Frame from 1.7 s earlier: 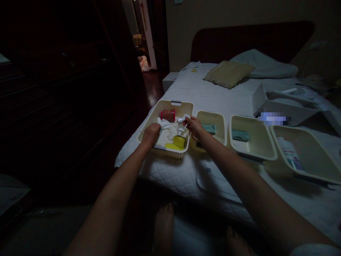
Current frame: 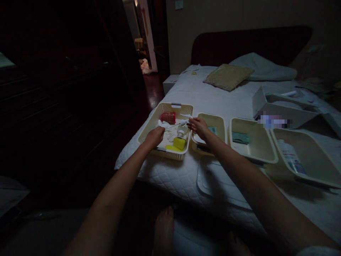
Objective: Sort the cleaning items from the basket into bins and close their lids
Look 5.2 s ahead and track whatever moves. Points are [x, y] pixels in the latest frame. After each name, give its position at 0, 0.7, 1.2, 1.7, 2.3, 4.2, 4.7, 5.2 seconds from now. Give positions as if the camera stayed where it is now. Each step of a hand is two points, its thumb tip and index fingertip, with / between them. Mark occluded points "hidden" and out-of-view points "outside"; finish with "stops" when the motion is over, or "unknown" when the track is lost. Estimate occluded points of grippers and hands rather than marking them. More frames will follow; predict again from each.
white spray nozzle with tube: [187, 119] [203, 116] [220, 114] [248, 113] [333, 128] [281, 140] [289, 142] [299, 140]
left hand: [163, 132]/[164, 133] [180, 132]/[181, 133] [192, 131]/[192, 131] [216, 128]/[215, 128] [306, 155]/[301, 156] [303, 166]/[301, 168] [311, 163]/[311, 163] [309, 164]/[307, 161]
right hand: [189, 119]/[191, 120] [202, 115]/[203, 116] [219, 111]/[220, 112] [250, 110]/[250, 115] [330, 125]/[328, 124] [280, 141]/[278, 135] [288, 142]/[285, 138] [293, 135]/[290, 136]

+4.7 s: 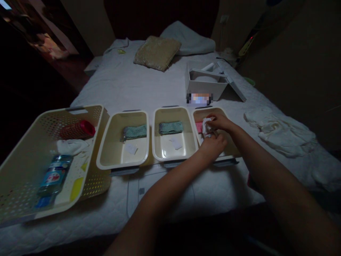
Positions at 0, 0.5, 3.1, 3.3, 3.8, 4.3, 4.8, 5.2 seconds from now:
white spray nozzle with tube: [207, 124] [211, 121] [197, 126] [199, 126] [199, 128] [200, 132] hidden hidden
left hand: [221, 143]/[222, 141] [220, 144]/[220, 140] [209, 149]/[205, 148] [210, 148]/[206, 148] [207, 132]/[203, 127] [145, 125]/[145, 122] unknown
right hand: [207, 123]/[206, 119] [207, 117]/[206, 118] [198, 127]/[199, 126] [201, 123]/[201, 123] [208, 120]/[207, 117] [171, 126]/[170, 118] [67, 166]/[75, 156] [53, 175]/[57, 166]

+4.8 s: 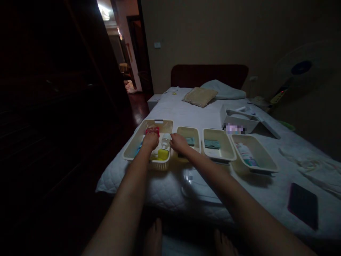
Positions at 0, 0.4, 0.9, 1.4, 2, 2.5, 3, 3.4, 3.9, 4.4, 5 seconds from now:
yellow and green sponge: [163, 154] [163, 154] [159, 160] [160, 160] [161, 159] [156, 148] [155, 144] [152, 145] stops
right hand: [171, 141]/[171, 139] [156, 146]/[156, 144] [158, 154]/[158, 152] [159, 155]/[160, 154] [161, 157]/[161, 154] [154, 147]/[155, 143] [156, 142]/[159, 140] [155, 144]/[158, 143] [156, 145]/[157, 143] [156, 146]/[157, 143] [154, 147]/[157, 144]

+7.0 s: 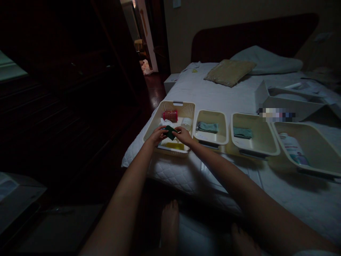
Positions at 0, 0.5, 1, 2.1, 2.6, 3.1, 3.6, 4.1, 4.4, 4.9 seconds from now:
yellow and green sponge: [169, 132] [171, 128] [171, 130] [174, 129] [174, 129] [174, 129] [175, 129] [192, 116] [231, 112] [312, 131]
left hand: [168, 132]/[167, 127] [170, 133]/[168, 128] [170, 133]/[168, 127] [170, 132]/[169, 129] [170, 133]/[169, 129] [171, 133]/[169, 130] [173, 133]/[171, 129] [192, 121]/[187, 118] [230, 119]/[224, 116] [297, 155]/[300, 155]
right hand: [173, 132]/[174, 131] [173, 129]/[177, 130] [174, 128]/[177, 129] [177, 127]/[179, 126] [177, 127]/[179, 126] [177, 127]/[178, 126] [177, 126]/[180, 124] [192, 116]/[195, 112] [232, 111]/[235, 106] [316, 131]/[321, 126]

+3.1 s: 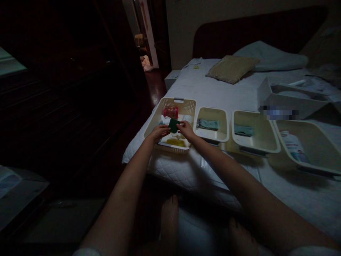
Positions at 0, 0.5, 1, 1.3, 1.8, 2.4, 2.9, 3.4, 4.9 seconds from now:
yellow and green sponge: [174, 126] [175, 126] [193, 113] [232, 109] [314, 129] [292, 148] [286, 152] hidden hidden
left hand: [171, 130]/[170, 127] [173, 130]/[171, 126] [193, 118]/[188, 115] [231, 116]/[225, 113] [297, 153]/[301, 153] [296, 160]/[289, 161] [297, 159]/[294, 162] [295, 161]/[292, 162] [168, 126]/[166, 125]
right hand: [177, 124]/[179, 123] [178, 123]/[181, 121] [193, 113]/[196, 109] [233, 108]/[237, 103] [318, 129]/[324, 124] [289, 149]/[290, 147] [285, 153]/[284, 150] [282, 160]/[278, 161] [186, 124]/[184, 120]

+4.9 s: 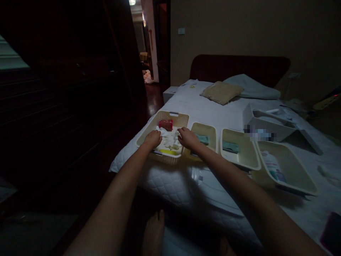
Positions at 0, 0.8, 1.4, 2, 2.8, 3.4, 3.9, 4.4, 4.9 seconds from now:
yellow and green sponge: [167, 151] [167, 151] [166, 152] [165, 152] [158, 144] [161, 142] [159, 143] [159, 142] [160, 139]
left hand: [162, 137]/[160, 136] [156, 144]/[155, 143] [156, 143]/[154, 143] [156, 145]/[155, 144] [160, 144]/[159, 141] [157, 142]/[157, 139] [154, 141]/[155, 138] [153, 137]/[155, 137] [156, 135]/[156, 138]
right hand: [179, 137]/[178, 133] [173, 149]/[171, 147] unknown

